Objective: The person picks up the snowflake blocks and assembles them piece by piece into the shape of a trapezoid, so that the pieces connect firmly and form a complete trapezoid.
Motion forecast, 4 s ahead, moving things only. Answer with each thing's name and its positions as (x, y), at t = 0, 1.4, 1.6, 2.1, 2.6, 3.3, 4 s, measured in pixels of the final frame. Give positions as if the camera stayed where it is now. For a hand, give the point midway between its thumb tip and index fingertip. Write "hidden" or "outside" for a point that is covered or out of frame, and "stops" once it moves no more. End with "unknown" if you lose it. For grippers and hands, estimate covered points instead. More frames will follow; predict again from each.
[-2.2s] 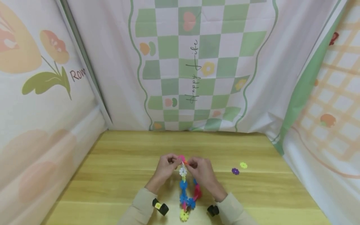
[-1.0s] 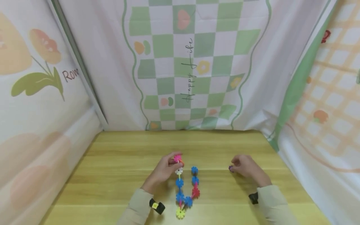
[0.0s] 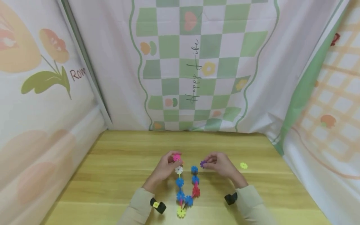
purple snowflake block: (204, 164) (189, 167) stops
yellow snowflake block: (244, 166) (244, 166) (244, 166) (243, 166) (243, 165) (208, 168) (195, 169)
right hand: (211, 164) (198, 165) (212, 160) (250, 163) (251, 166) (217, 169) (203, 171)

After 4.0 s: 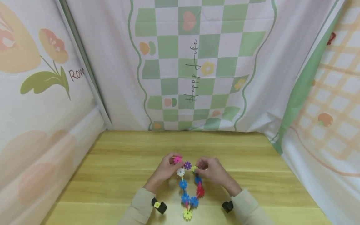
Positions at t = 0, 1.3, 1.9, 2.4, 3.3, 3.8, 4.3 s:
multicolored snowflake block assembly: (184, 185) (185, 185) (195, 190) (200, 187) (200, 182) stops
purple snowflake block: (187, 166) (185, 165) (184, 174) (184, 170) (184, 167) (184, 166) hidden
left hand: (190, 159) (188, 160) (193, 174) (200, 172) (200, 167) stops
right hand: (203, 170) (202, 168) (199, 169) (202, 165) (204, 162) (201, 162) (200, 162)

